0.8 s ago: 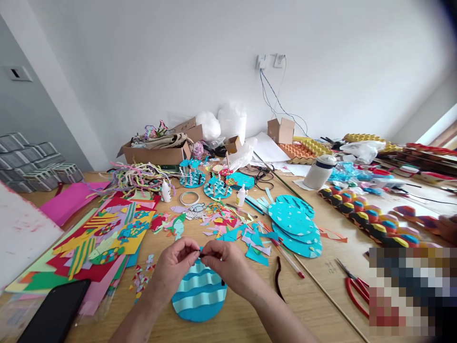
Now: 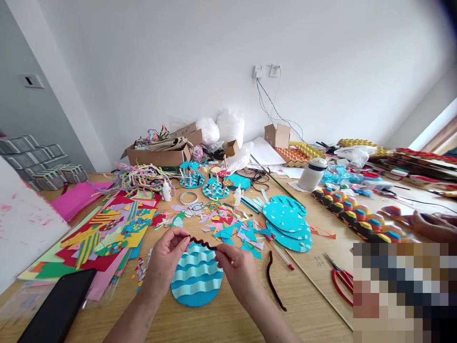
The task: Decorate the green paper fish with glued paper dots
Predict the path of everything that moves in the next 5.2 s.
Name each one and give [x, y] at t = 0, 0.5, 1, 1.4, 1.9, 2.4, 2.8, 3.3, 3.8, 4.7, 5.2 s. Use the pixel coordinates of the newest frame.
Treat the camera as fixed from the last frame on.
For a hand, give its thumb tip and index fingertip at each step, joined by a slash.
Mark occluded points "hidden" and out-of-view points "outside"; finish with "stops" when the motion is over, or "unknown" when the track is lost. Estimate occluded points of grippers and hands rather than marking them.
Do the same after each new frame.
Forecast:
dark brown pipe cleaner: [204, 245] [201, 226] [194, 230] [193, 228] [193, 229] [196, 229] [199, 232] [200, 230] [200, 231] [207, 238] [207, 238]
left hand: [191, 237]/[188, 235] [199, 232]/[201, 229] [203, 232]/[202, 238] [202, 231]/[201, 236] [202, 231]/[201, 236] [204, 232]/[203, 238] [206, 235]/[205, 239] [204, 232]/[204, 228] [207, 237]/[205, 241] [210, 239]/[211, 238] [210, 232]/[205, 237]
right hand: [215, 252]/[213, 260] [212, 239]/[209, 248] [209, 243]/[206, 251] [204, 241]/[205, 245] [204, 238]/[207, 245] [208, 239]/[209, 241] [207, 241]/[207, 243] [206, 245]/[207, 248] [206, 245]/[207, 250] [209, 245]/[207, 244] [210, 239]/[212, 240]

